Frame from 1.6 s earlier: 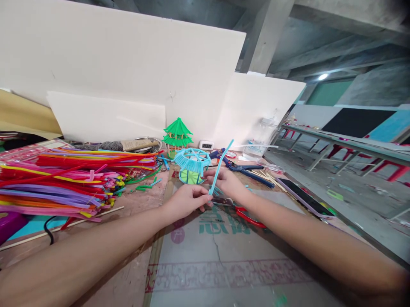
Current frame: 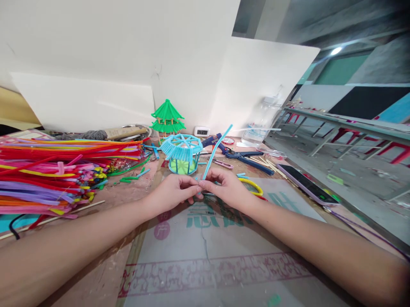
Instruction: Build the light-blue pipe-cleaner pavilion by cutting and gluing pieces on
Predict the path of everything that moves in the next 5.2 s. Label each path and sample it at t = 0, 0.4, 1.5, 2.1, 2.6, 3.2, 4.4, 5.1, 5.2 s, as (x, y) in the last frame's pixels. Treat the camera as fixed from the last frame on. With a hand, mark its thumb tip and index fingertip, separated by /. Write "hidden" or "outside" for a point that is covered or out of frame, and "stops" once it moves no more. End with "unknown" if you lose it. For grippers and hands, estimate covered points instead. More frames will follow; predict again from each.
scissors with red and yellow handles: (247, 188) (247, 188) (247, 188) (247, 188) (247, 188) (247, 188) (247, 188) (232, 196) (232, 195)
right hand: (199, 182)/(201, 184) (201, 180)/(204, 184) (200, 181)/(203, 184) (200, 181)/(204, 184) (200, 181)/(204, 184) (200, 181)/(204, 184) (202, 182)/(202, 184) (246, 200)/(222, 191) (248, 200)/(223, 188)

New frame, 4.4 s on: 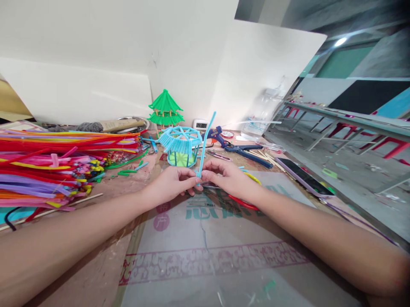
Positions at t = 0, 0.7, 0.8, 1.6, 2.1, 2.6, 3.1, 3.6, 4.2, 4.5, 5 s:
long light-blue pipe cleaner: (204, 144) (207, 145) (211, 143) (204, 139) (210, 140) (209, 139) (209, 140) (206, 139) (199, 143) (208, 158) (208, 158)
scissors with red and yellow handles: (238, 194) (231, 188) (231, 188) (250, 181) (248, 184) (247, 184) (246, 184) (247, 185) (246, 185) (247, 182) (231, 191)
short light-blue pipe cleaner piece: hidden hidden hidden hidden hidden hidden hidden hidden (199, 175) (200, 175) (191, 165)
left hand: (203, 179)/(200, 187) (204, 180)/(198, 188) (204, 182)/(199, 190) (202, 178)/(198, 185) (202, 181)/(198, 187) (202, 181)/(199, 188) (204, 181)/(198, 188) (203, 181)/(199, 187) (204, 180)/(199, 187) (203, 181)/(199, 188) (197, 172)/(195, 165)
right hand: (201, 174)/(201, 176) (245, 192)/(222, 183) (247, 192)/(222, 181) (247, 193)/(233, 179) (244, 196)/(238, 190) (244, 199)/(240, 192) (243, 197)/(241, 192) (244, 199)/(242, 192) (241, 194)/(243, 194) (245, 195)/(242, 190) (238, 195)/(222, 185)

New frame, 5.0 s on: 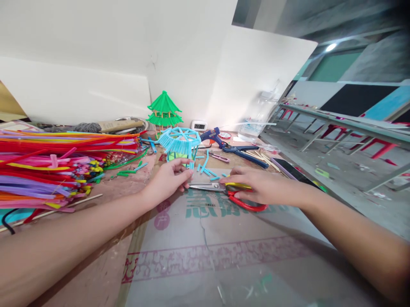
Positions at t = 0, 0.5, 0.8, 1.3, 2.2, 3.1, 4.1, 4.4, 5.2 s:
long light-blue pipe cleaner: (207, 159) (207, 159) (204, 163) (209, 139) (208, 148) (208, 149) (206, 149) (203, 150) (203, 152)
scissors with red and yellow handles: (229, 190) (243, 182) (243, 182) (243, 182) (243, 182) (243, 182) (243, 182) (243, 182) (246, 179)
short light-blue pipe cleaner piece: (190, 165) (194, 158) (194, 161) (197, 168) stops
left hand: (196, 172)/(194, 165) (197, 169)/(193, 171) (198, 171)/(195, 174) (199, 173)/(197, 180) (200, 177)/(199, 184) (200, 177)/(199, 184) (201, 180)/(199, 186) stops
right hand: (236, 194)/(220, 185) (215, 165)/(209, 166) (208, 163)/(203, 164) (205, 163)/(207, 160) (198, 170)/(204, 174) (196, 172)/(205, 173) (197, 170)/(201, 171) (196, 171)/(200, 173) unknown

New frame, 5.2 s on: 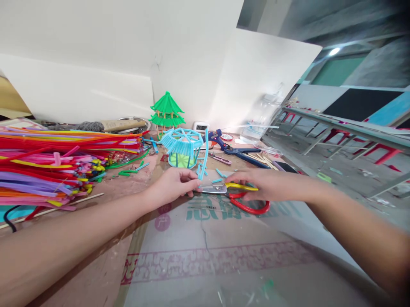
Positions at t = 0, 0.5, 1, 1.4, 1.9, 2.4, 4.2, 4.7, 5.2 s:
long light-blue pipe cleaner: (206, 153) (205, 150) (208, 153) (211, 154) (209, 154) (209, 154) hidden (212, 164) (211, 164)
scissors with red and yellow handles: (249, 183) (251, 181) (247, 185) (246, 188) (245, 187) (246, 188) (236, 194) stops
left hand: (203, 183)/(199, 188) (201, 180)/(199, 186) (202, 183)/(200, 189) (206, 185)/(201, 189) (205, 185)/(201, 189) (206, 184)/(200, 189) (193, 171)/(197, 164) (194, 172)/(196, 167) (197, 174)/(200, 175)

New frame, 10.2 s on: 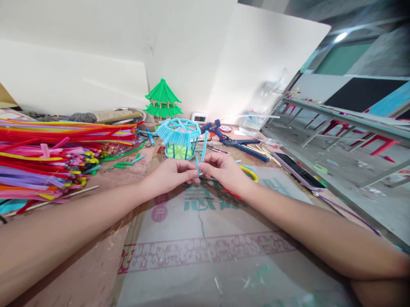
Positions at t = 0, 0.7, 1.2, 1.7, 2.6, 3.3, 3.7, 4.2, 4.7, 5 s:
scissors with red and yellow handles: (236, 185) (236, 185) (236, 185) (236, 185) (236, 185) (236, 185) (228, 179) (230, 180) (247, 164) (256, 168)
right hand: (196, 165)/(202, 169) (196, 166)/(202, 169) (196, 166)/(202, 169) (196, 166)/(201, 169) (199, 162)/(202, 166) (199, 162)/(204, 165) (234, 174)/(225, 170) (247, 185)/(220, 171) (245, 174)/(235, 159) (249, 176)/(240, 169)

